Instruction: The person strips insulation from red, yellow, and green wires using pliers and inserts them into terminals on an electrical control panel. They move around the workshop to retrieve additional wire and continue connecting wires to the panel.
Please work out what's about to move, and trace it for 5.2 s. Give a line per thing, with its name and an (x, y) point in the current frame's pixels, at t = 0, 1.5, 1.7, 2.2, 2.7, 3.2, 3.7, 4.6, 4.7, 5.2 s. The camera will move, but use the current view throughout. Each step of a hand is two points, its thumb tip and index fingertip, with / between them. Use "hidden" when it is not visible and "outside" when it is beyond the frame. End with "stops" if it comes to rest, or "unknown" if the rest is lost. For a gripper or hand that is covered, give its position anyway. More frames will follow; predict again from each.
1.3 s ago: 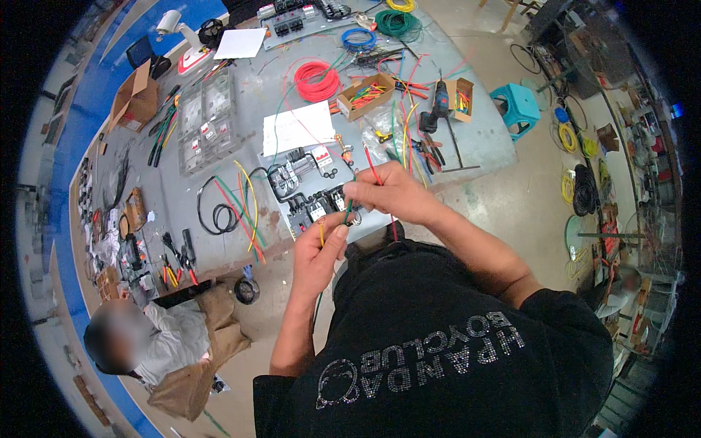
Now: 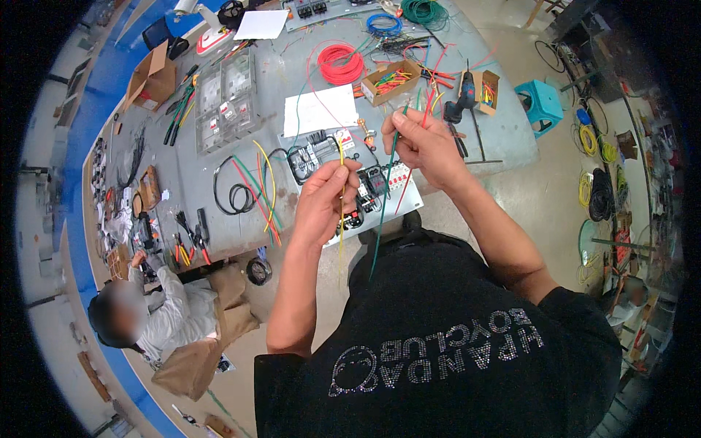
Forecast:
yellow wire with looped end: (342, 203) (415, 216) (416, 208) (400, 233) (393, 248) (386, 240) (385, 244) (390, 256) (392, 256) (383, 252)
green wire with looped end: (387, 192) (441, 186) (434, 191) (406, 225) (396, 238) (389, 233) (388, 237) (393, 245) (396, 245) (387, 244)
red wire with stripped end: (413, 164) (446, 185) (441, 191) (423, 232) (402, 238) (395, 228) (394, 233) (404, 249) (404, 247) (392, 241)
red and black pliers: (448, 145) (448, 145) (448, 145) (448, 145) (448, 145) (446, 135) (474, 155) (437, 222) (430, 229) (433, 236)
left hand: (343, 168)/(359, 165) (414, 234)/(417, 231) (418, 217)/(420, 215) (407, 232)/(410, 236) (401, 243)/(404, 245) (393, 236)/(397, 234) (394, 240)/(396, 234) (397, 252)/(398, 248) (400, 249)/(402, 245) (392, 245)/(395, 243)
right hand: (399, 113)/(390, 135) (432, 188)/(433, 198) (425, 192)/(425, 200) (427, 207)/(412, 213) (438, 195)/(428, 192) (445, 142)/(453, 139) (475, 155)/(472, 158) (419, 227)/(418, 227) (413, 235)/(412, 236) (431, 243)/(437, 236)

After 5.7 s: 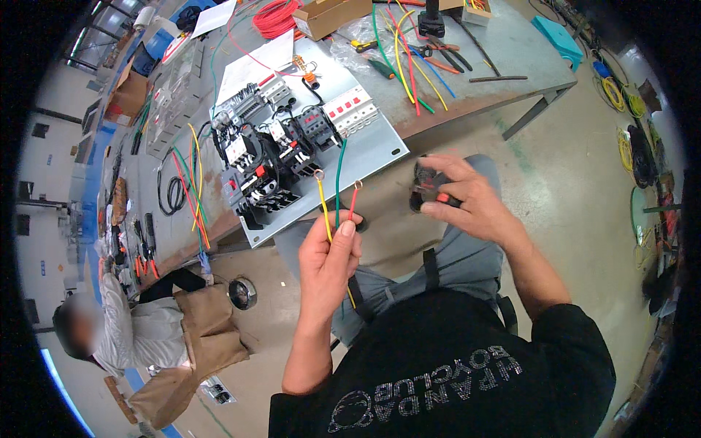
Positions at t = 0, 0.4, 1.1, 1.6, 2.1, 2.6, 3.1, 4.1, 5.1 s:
yellow wire with looped end: (330, 238) (330, 246) (339, 248) (342, 241) (352, 271) (354, 273) (343, 261) (351, 253) (358, 246)
green wire with looped end: (337, 219) (339, 225) (349, 227) (349, 225) (374, 256) (375, 256) (354, 247) (361, 234) (367, 224)
red wire with stripped end: (350, 214) (352, 224) (365, 226) (366, 221) (381, 257) (381, 258) (283, 296) (293, 302) (309, 304)
red and black pliers: (427, 191) (411, 202) (409, 197) (406, 216) (415, 260) (406, 265) (411, 234) (406, 231) (406, 217)
left hand: (349, 223)/(358, 218) (350, 233)/(360, 228) (359, 235)/(371, 231) (359, 231)/(368, 223) (366, 266)/(374, 249) (367, 267)/(376, 248) (360, 253)/(363, 237) (367, 241)/(369, 230) (370, 232)/(370, 218)
right hand: (430, 209)/(443, 199) (396, 213)/(405, 204) (401, 206)/(411, 193) (393, 226)/(400, 208) (417, 285)/(420, 279) (416, 292)/(409, 294) (407, 259)/(387, 239) (397, 245)/(378, 210) (395, 221)/(379, 184)

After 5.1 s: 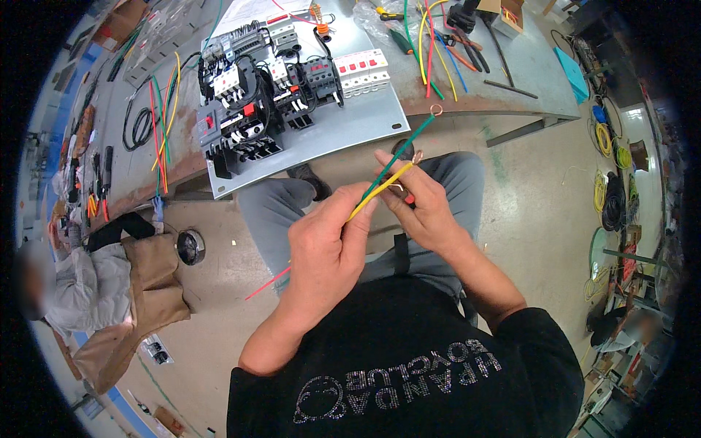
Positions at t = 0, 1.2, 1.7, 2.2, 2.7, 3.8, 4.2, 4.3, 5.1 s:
yellow wire with looped end: (352, 217) (345, 223) (351, 230) (337, 219) (334, 219) (340, 205) (337, 205) (338, 206) (341, 215)
green wire with looped end: (367, 194) (358, 206) (364, 211) (357, 182) (347, 197) (363, 156) (348, 189) (350, 188) (356, 192)
red wire with stripped end: (279, 276) (269, 258) (282, 274) (280, 289) (361, 197) (366, 182) (364, 190) (364, 189) (272, 305)
red and black pliers: (405, 196) (398, 206) (402, 210) (392, 196) (395, 196) (393, 189) stops
left hand: (370, 204)/(371, 188) (360, 214)/(361, 199) (367, 218)/(369, 203) (358, 206)/(358, 195) (360, 204)/(366, 196) (367, 188)/(371, 177) (366, 192)/(371, 191) (366, 193)/(370, 190) (363, 200)/(366, 186)
right hand: (386, 197)/(382, 154) (380, 212)/(371, 176) (386, 209)/(371, 186) (373, 202)/(365, 166) (378, 199)/(373, 169) (380, 207)/(369, 175) (381, 193)/(377, 151) (381, 195)/(376, 155) (380, 202)/(375, 173)

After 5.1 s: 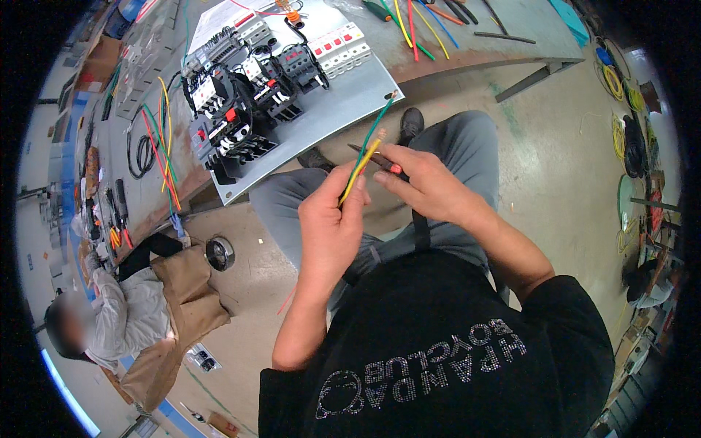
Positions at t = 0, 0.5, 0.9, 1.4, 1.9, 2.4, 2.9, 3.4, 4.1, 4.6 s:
yellow wire with looped end: (343, 199) (350, 199) (338, 197) (305, 195) (311, 197) (317, 204) (323, 201) (321, 197) (326, 197) (325, 207)
green wire with looped end: (354, 173) (359, 178) (351, 172) (310, 181) (317, 180) (326, 183) (334, 179) (328, 179) (329, 183) (331, 191)
red wire with stripped end: (287, 301) (292, 289) (283, 288) (334, 173) (340, 172) (350, 176) (353, 176) (347, 174) (350, 180) (355, 185)
red and black pliers: (391, 165) (392, 167) (387, 169) (388, 172) (389, 178) (394, 180) (398, 181) (394, 173) (389, 179) (394, 182)
left hand: (362, 181)/(364, 165) (367, 184)/(369, 169) (358, 183)/(363, 172) (328, 177)/(341, 168) (337, 178)/(345, 172) (345, 181)/(348, 174) (347, 183)/(350, 178) (343, 184)/(351, 175) (348, 185)/(356, 179) (347, 192)/(357, 185)
right hand: (383, 178)/(372, 149) (382, 178)/(375, 153) (377, 185)/(370, 179) (378, 187)/(366, 151) (377, 188)/(367, 148) (385, 188)/(374, 161) (386, 191)/(378, 168) (391, 182)/(376, 155) (391, 186)/(374, 161) (389, 192)/(373, 170)

